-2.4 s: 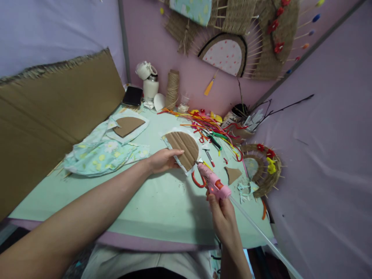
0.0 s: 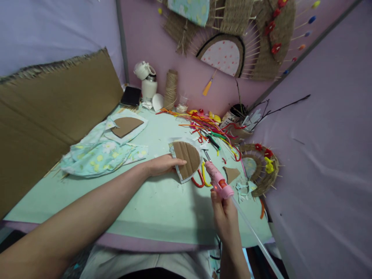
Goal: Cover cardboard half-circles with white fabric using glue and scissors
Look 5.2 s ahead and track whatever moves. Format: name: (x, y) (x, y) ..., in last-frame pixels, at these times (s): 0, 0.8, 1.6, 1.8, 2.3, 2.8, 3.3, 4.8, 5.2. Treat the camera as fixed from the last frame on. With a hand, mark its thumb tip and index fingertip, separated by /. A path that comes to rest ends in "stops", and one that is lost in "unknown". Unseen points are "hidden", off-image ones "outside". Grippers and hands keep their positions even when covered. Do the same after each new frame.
fabric-edged cardboard half-circle: (187, 159) (179, 147) (184, 145) (185, 149) (184, 147) (185, 148) (184, 147) (188, 154) (188, 154)
pink hot glue gun: (219, 181) (235, 176) (240, 180) stops
left hand: (188, 162)/(191, 160) (180, 148)/(185, 144) (185, 148)/(189, 144) (187, 153)/(190, 148) (185, 151)/(189, 145) (187, 153)/(191, 149) (187, 154)/(192, 151) (191, 159)/(194, 154) (192, 160)/(195, 155)
right hand: (213, 190)/(211, 183) (238, 182)/(240, 175) (198, 153)/(195, 149) (212, 152)/(198, 145) (200, 155)/(196, 149) (206, 157)/(197, 151) (204, 158)/(196, 157) (208, 158)/(200, 164) (208, 158)/(200, 164)

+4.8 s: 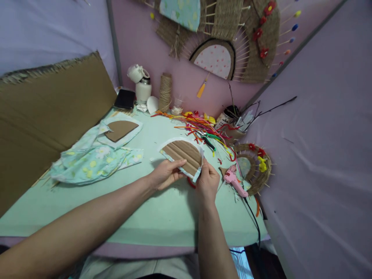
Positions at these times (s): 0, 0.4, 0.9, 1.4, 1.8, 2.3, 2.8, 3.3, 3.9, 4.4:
fabric-edged cardboard half-circle: (184, 157) (183, 156) (188, 163) (187, 164) (185, 161) (184, 160) (181, 158) (179, 154) stops
left hand: (187, 161)/(190, 156) (187, 162)/(191, 157) (191, 170)/(194, 163) (191, 169)/(193, 162) (190, 167)/(193, 162) (190, 165)/(192, 160) (188, 162)/(189, 157) (185, 159)/(187, 155) stops
right hand: (203, 160)/(196, 166) (203, 160)/(196, 166) (206, 161)/(199, 170) (207, 163)/(200, 173) (201, 164)/(197, 171) (203, 164)/(197, 172) (199, 166)/(196, 176) (196, 166)/(194, 180) (191, 167)/(188, 178) (202, 165)/(192, 177)

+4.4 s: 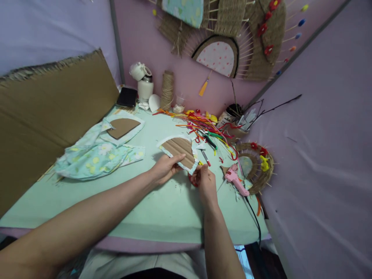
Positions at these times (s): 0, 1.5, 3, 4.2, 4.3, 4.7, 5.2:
fabric-edged cardboard half-circle: (180, 152) (188, 164) (181, 151) (181, 154) stops
pink hot glue gun: (235, 179) (235, 179) (235, 179) (233, 175) (234, 175) (238, 176) (261, 173)
left hand: (186, 155)/(187, 151) (193, 170)/(194, 161) (188, 157)/(188, 151) (189, 159)/(187, 154) stops
right hand: (203, 163)/(193, 175) (203, 163)/(199, 171) (191, 166)/(191, 178) (236, 181)/(239, 174) (235, 184)/(239, 177) (238, 180)/(240, 175) (258, 183)/(250, 178)

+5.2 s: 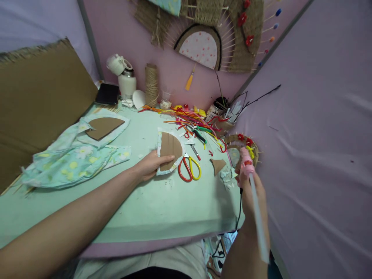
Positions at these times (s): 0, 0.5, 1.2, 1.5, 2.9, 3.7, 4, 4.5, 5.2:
fabric-edged cardboard half-circle: (169, 151) (173, 150) (178, 154) (178, 154) (176, 151) (177, 151) stops
pink hot glue gun: (246, 163) (212, 173) (203, 174) (203, 174) (204, 173) (205, 172) (206, 172) (207, 170) (208, 168)
left hand: (177, 157)/(175, 151) (176, 160)/(175, 159) (177, 162)/(176, 164) (177, 162)/(177, 163) (176, 161)/(172, 163) (176, 162)/(174, 163) (176, 162)/(174, 162) (177, 163)/(174, 164) (176, 164)/(174, 166)
right hand: (244, 173)/(237, 168) (213, 179)/(204, 182) (205, 180)/(198, 185) (204, 181)/(197, 187) (205, 181)/(198, 188) (206, 181)/(200, 185) (207, 180)/(201, 186) stops

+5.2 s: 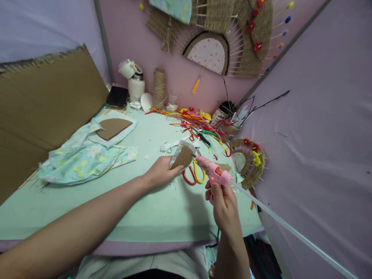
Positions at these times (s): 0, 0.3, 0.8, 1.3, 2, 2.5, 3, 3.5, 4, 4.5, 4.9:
fabric-edged cardboard half-circle: (184, 156) (184, 156) (179, 154) (174, 151) (178, 154) (177, 153) (179, 154) (180, 159) (183, 162) (181, 163) (184, 166)
pink hot glue gun: (214, 172) (215, 172) (231, 172) (224, 172) (228, 178) stops
left hand: (182, 166)/(179, 168) (182, 167)/(180, 169) (182, 163)/(181, 161) (180, 155)/(180, 151) (183, 158)/(185, 153) (183, 158)/(184, 151) (185, 160)/(185, 153) (186, 165)/(185, 160) (187, 169)/(188, 166) (186, 171)/(187, 169) (186, 176)/(188, 174)
right hand: (214, 182)/(207, 188) (214, 181)/(208, 187) (229, 180)/(219, 178) (226, 178)/(227, 171) (188, 167)/(185, 148) (183, 170)/(191, 148) (207, 157)/(203, 149) (193, 152)/(194, 165) (200, 148)/(194, 160) (193, 154)/(192, 162) (195, 154)/(196, 166)

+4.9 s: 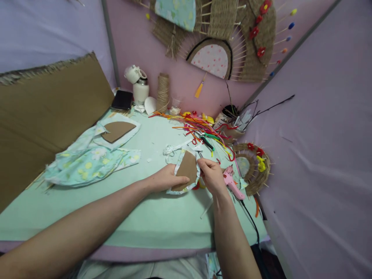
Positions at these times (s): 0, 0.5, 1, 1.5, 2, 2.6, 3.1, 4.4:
fabric-edged cardboard half-circle: (186, 170) (184, 167) (182, 163) (179, 159) (176, 157) (180, 163) (180, 172) (180, 180)
red and yellow handled scissors: (199, 182) (199, 182) (199, 182) (199, 182) (199, 182) (199, 182) (199, 182) (204, 164)
left hand: (188, 180)/(190, 179) (189, 176)/(189, 176) (187, 171)/(187, 170) (187, 164)/(186, 159) (185, 161)/(182, 156) (188, 169)/(185, 165) (185, 161)/(183, 167) (187, 167)/(186, 169)
right hand: (197, 158)/(199, 170) (200, 156)/(194, 167) (197, 157)/(193, 166) (197, 157)/(190, 164) (190, 159)/(189, 168) (192, 159)/(191, 165) (191, 160)/(191, 157) (207, 159)/(198, 158)

